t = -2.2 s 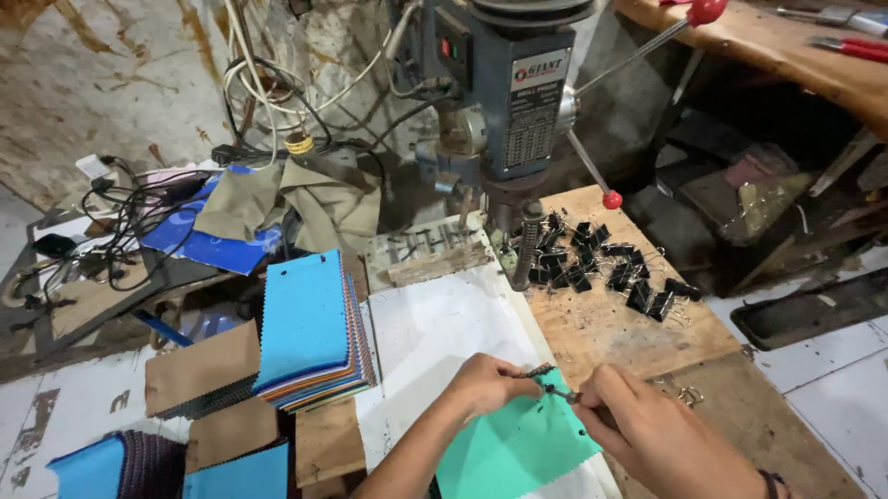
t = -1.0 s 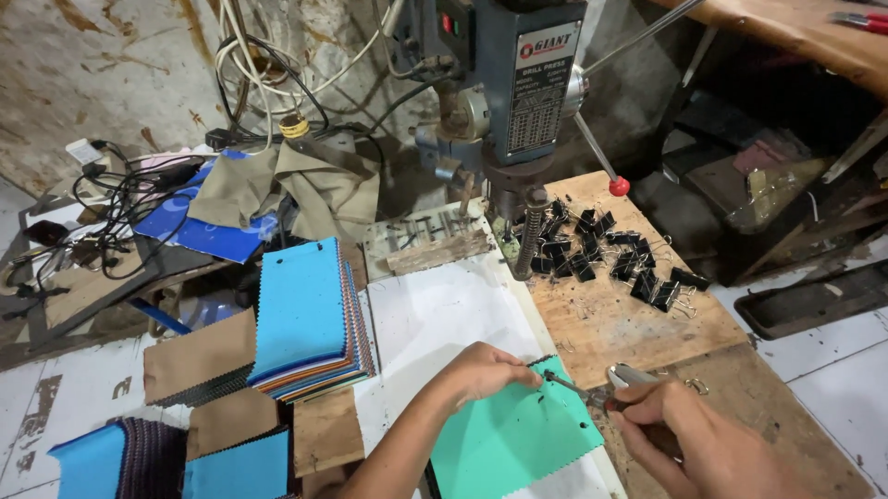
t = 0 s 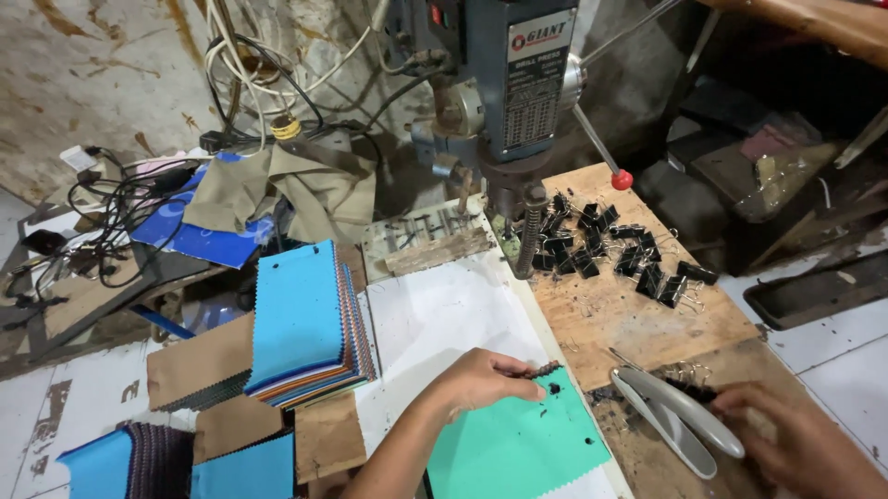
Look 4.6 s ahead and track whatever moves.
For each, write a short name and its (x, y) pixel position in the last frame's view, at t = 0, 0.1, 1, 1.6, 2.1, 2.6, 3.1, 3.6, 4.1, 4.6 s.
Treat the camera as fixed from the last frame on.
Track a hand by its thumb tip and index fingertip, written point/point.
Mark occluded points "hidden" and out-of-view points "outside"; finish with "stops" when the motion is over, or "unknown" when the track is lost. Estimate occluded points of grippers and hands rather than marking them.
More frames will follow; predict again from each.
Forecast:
screwdriver with dark brown handle: (687, 394) (702, 432) (707, 433) (711, 434) (683, 441) (650, 450) (604, 424) (605, 421) (622, 427) (740, 350)
right hand: (730, 432)/(712, 410) (747, 392)/(721, 367) (557, 397)/(562, 391) (740, 463)/(737, 430) unknown

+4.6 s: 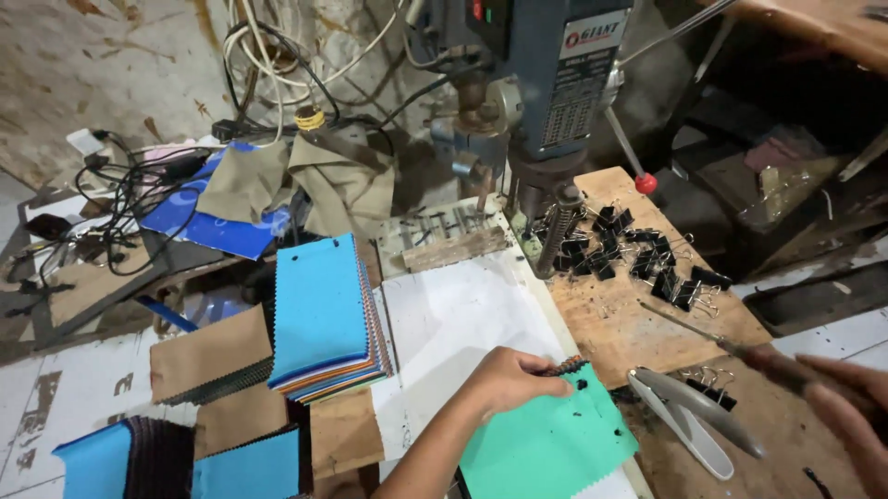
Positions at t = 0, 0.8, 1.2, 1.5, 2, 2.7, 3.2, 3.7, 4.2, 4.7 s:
fabric swatch bundle with green and blue faces: (544, 438) (548, 436) (544, 441) (543, 440) (546, 440) (572, 443) (538, 457) (536, 427) (525, 430) (521, 428)
screwdriver with dark brown handle: (752, 355) (691, 365) stops
black binder clip: hidden hidden hidden hidden hidden hidden (448, 477) outside outside outside
left hand: (570, 388)/(557, 373) (574, 391)/(560, 368) (575, 390)/(562, 374) (578, 378)/(565, 383) (573, 377)/(560, 374) (596, 430)/(573, 371) (608, 490)/(581, 412) (473, 358)/(497, 363) (499, 437)/(449, 397) outside/(492, 463)
right hand: (802, 392)/(802, 359) (650, 378)/(637, 348) (585, 401)/(589, 381) (584, 395)/(590, 386) (645, 373)/(640, 367) (588, 394)/(584, 395) (633, 386)/(594, 388) (601, 414)/(562, 398) (558, 443)/(565, 414) (581, 486)/(572, 428)

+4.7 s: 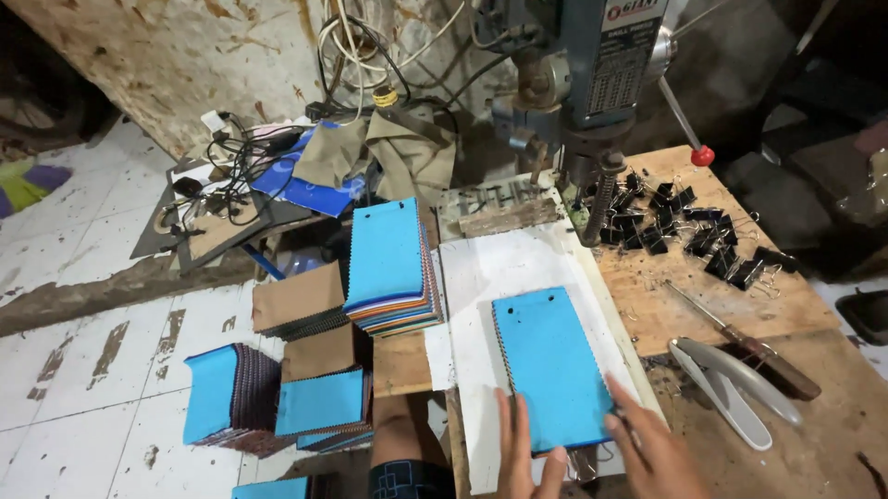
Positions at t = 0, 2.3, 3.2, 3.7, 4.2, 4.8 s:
fabric swatch bundle with green and blue faces: (551, 369) (550, 358) (543, 349) (382, 225) (393, 241) (377, 239)
black binder clip: (583, 466) (671, 378) hidden hidden hidden hidden
left hand: (564, 448)/(522, 397) (503, 371)/(485, 351) (497, 355)/(491, 364) (340, 224)/(339, 230) (353, 248)/(353, 253) (315, 244)/(325, 255)
right hand: (602, 422)/(601, 376) (672, 382)/(701, 356) (559, 339)/(575, 361) (351, 211)/(390, 219) (393, 236)/(423, 246) (379, 238)/(403, 222)

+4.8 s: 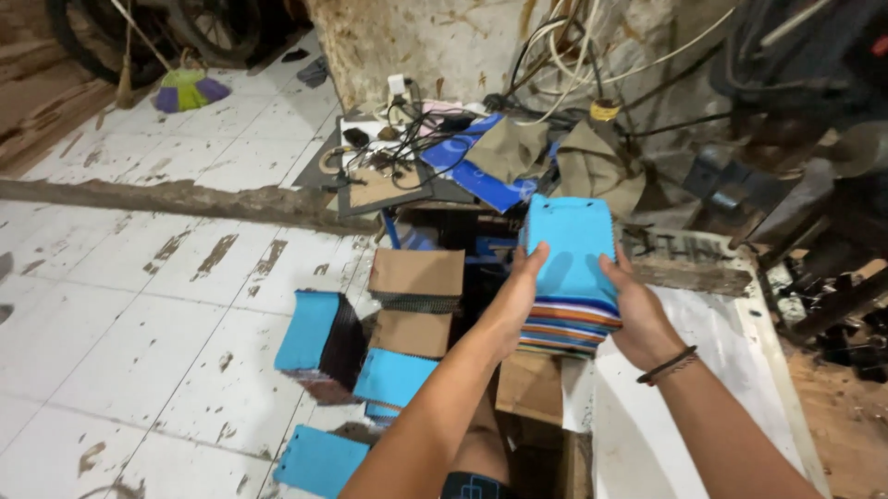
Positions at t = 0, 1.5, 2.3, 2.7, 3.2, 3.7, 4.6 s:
tan fabric swatch bundle: (411, 333) (418, 338) (478, 362) (701, 476) (704, 461) (704, 465) (750, 483)
left hand: (548, 241)/(518, 250) (388, 327)/(381, 328) (466, 358)/(471, 339) (721, 424)/(714, 421) outside outside (663, 425)/(654, 403)
right hand: (602, 256)/(611, 245) (630, 343)/(637, 317) (563, 440)/(580, 372) outside/(713, 482) outside outside outside

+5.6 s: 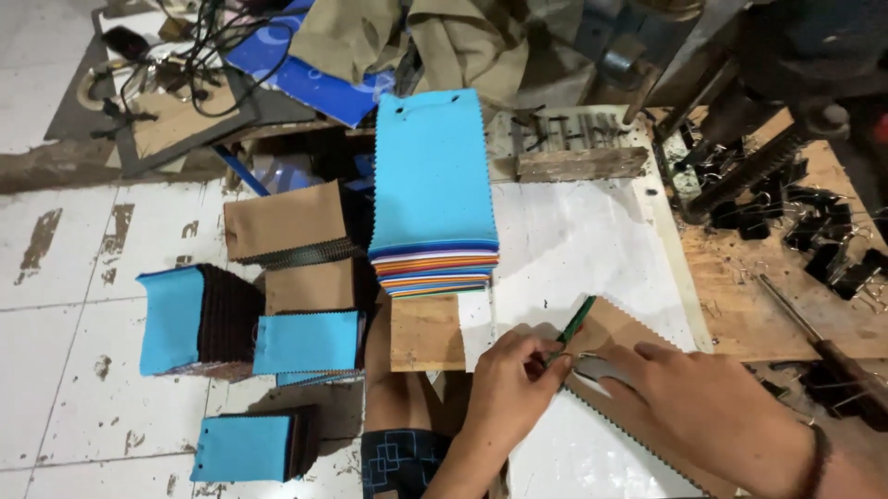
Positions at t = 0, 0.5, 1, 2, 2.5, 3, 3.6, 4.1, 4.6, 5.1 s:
grey and white stapler: (617, 376) (609, 389) (611, 380) (602, 372) (588, 378) (597, 379) (613, 387) (611, 377) (663, 363) (823, 431)
tan fabric swatch bundle: (641, 377) (656, 380) (669, 384) (641, 364) (662, 362) (667, 373) (656, 369) (647, 355) (638, 363) (643, 338)
left hand: (568, 359)/(558, 354) (565, 359)/(559, 356) (565, 352)/(559, 351) (564, 348)/(557, 354) (560, 349)/(560, 351) (561, 347)/(559, 346) (556, 355)/(558, 355) (549, 348)/(545, 354) (551, 356)/(547, 340) (550, 307)/(568, 288)
right hand: (605, 392)/(594, 347) (588, 382)/(603, 369) (595, 391)/(601, 354) (598, 394)/(591, 342) (607, 368)/(590, 352) (598, 401)/(593, 351) (591, 390)/(578, 354) (599, 386)/(585, 349) (674, 353)/(644, 320) (830, 387)/(796, 367)

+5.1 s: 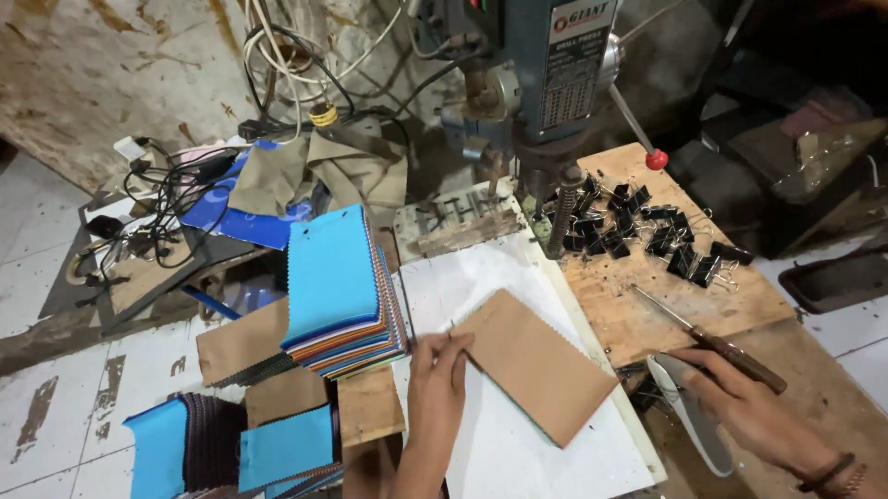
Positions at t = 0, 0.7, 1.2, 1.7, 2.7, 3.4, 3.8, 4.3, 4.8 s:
screwdriver with dark brown handle: (709, 340) (708, 336) (637, 232) (618, 227) (616, 234) (624, 237) (623, 240) (632, 246) (693, 330)
left hand: (460, 359)/(470, 339) (457, 347)/(463, 323) (457, 348)/(463, 324) (457, 347)/(463, 323) (458, 347)/(463, 323) (458, 349)/(463, 324) (458, 348)/(463, 324) (458, 349)/(464, 325) (515, 412)/(501, 384)
right hand: (685, 370)/(669, 359) (704, 347)/(702, 341) (629, 244)/(620, 222) (615, 236)/(606, 216) (611, 239)/(604, 220) (620, 241)/(617, 226) (616, 247)/(612, 228) (625, 249)/(625, 237) (699, 337)/(691, 312)

